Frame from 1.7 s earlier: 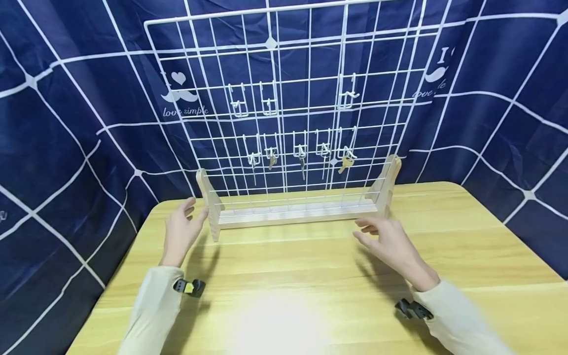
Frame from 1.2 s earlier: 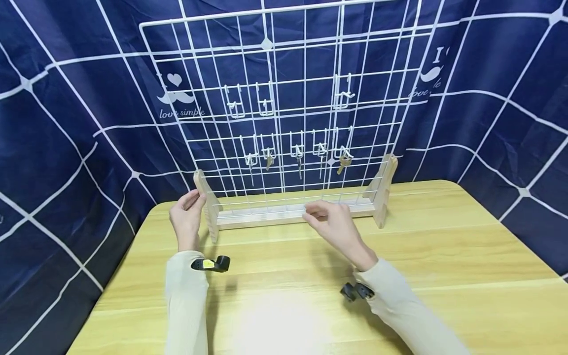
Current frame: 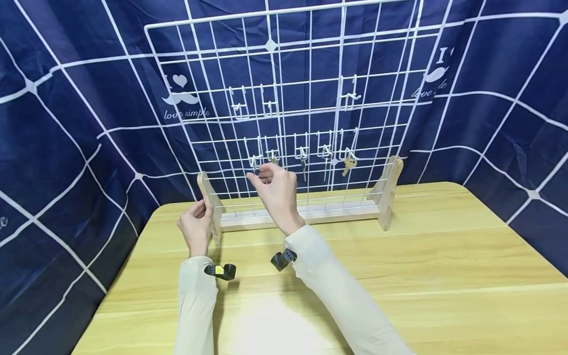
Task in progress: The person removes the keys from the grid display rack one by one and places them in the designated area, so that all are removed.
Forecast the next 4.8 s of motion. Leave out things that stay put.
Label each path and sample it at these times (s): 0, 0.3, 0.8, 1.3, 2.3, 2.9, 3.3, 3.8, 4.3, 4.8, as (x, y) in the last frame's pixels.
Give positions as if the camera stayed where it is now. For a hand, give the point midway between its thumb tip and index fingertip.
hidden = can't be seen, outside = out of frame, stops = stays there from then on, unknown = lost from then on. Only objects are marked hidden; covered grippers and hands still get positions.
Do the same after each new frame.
silver key with ring: (254, 173) (253, 172) (255, 173) (263, 183) (282, 231) (281, 242) (275, 244) stops
right hand: (260, 172) (264, 172) (266, 174) (275, 182) (294, 231) (292, 239) (287, 243) (290, 244) (290, 243) (288, 201)

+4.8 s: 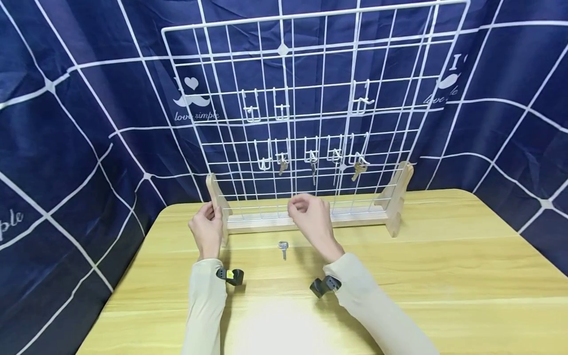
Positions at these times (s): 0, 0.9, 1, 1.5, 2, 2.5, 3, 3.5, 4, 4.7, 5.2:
silver key with ring: (284, 167) (284, 168) (283, 168) (282, 171) (285, 172) (288, 172) (292, 188) (297, 205) (297, 222) (297, 241) (296, 248)
right hand: (297, 204) (293, 167) (293, 166) (295, 168) (299, 170) (302, 171) (307, 185) (309, 201) (310, 219) (308, 237) (307, 245)

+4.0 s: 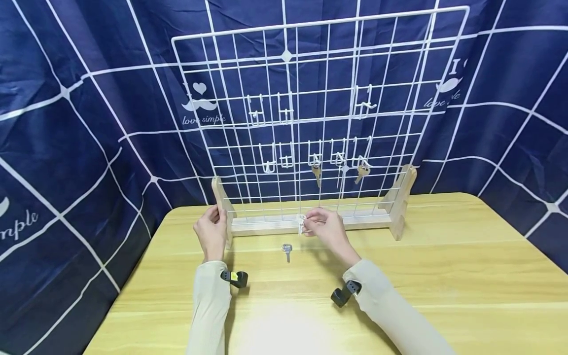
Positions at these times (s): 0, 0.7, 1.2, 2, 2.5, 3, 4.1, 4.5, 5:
silver key with ring: (301, 224) (301, 243) (300, 251) stops
right hand: (313, 222) (312, 239) (310, 247) (308, 248) (308, 248) (309, 246) (330, 175) (328, 172) (324, 169)

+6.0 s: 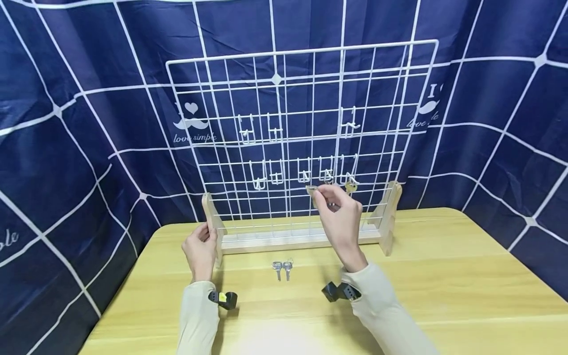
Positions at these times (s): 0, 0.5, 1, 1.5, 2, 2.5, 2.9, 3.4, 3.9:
silver key with ring: (310, 190) (307, 215) (304, 254) (302, 266) (298, 268) stops
right hand: (324, 191) (320, 215) (315, 252) (312, 264) (308, 265) (309, 266) (310, 266) (310, 265) (336, 202)

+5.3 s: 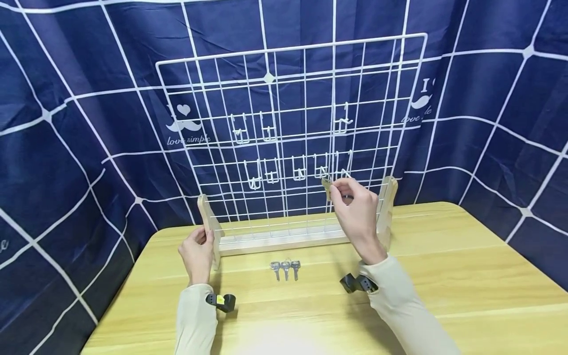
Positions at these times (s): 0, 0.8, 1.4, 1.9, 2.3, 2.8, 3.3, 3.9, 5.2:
silver key with ring: (328, 187) (328, 212) (318, 235) (319, 243) (318, 246) (317, 254) (312, 264) (309, 265) (305, 267)
right hand: (343, 187) (342, 210) (332, 234) (333, 241) (332, 245) (330, 252) (324, 263) (321, 264) (319, 271)

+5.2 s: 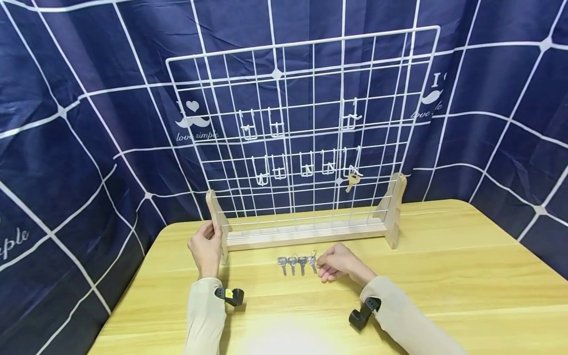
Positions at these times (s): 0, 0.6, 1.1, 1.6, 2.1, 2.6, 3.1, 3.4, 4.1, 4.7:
brass-toned key with ring: (352, 182) (352, 182) (352, 182) (352, 183) (357, 185) (361, 189) (363, 191) (364, 195) (353, 209) (343, 223)
right hand: (326, 267) (340, 247) (366, 187) (366, 181) (372, 182) (376, 187) (381, 189) (380, 193) (369, 206) (358, 221)

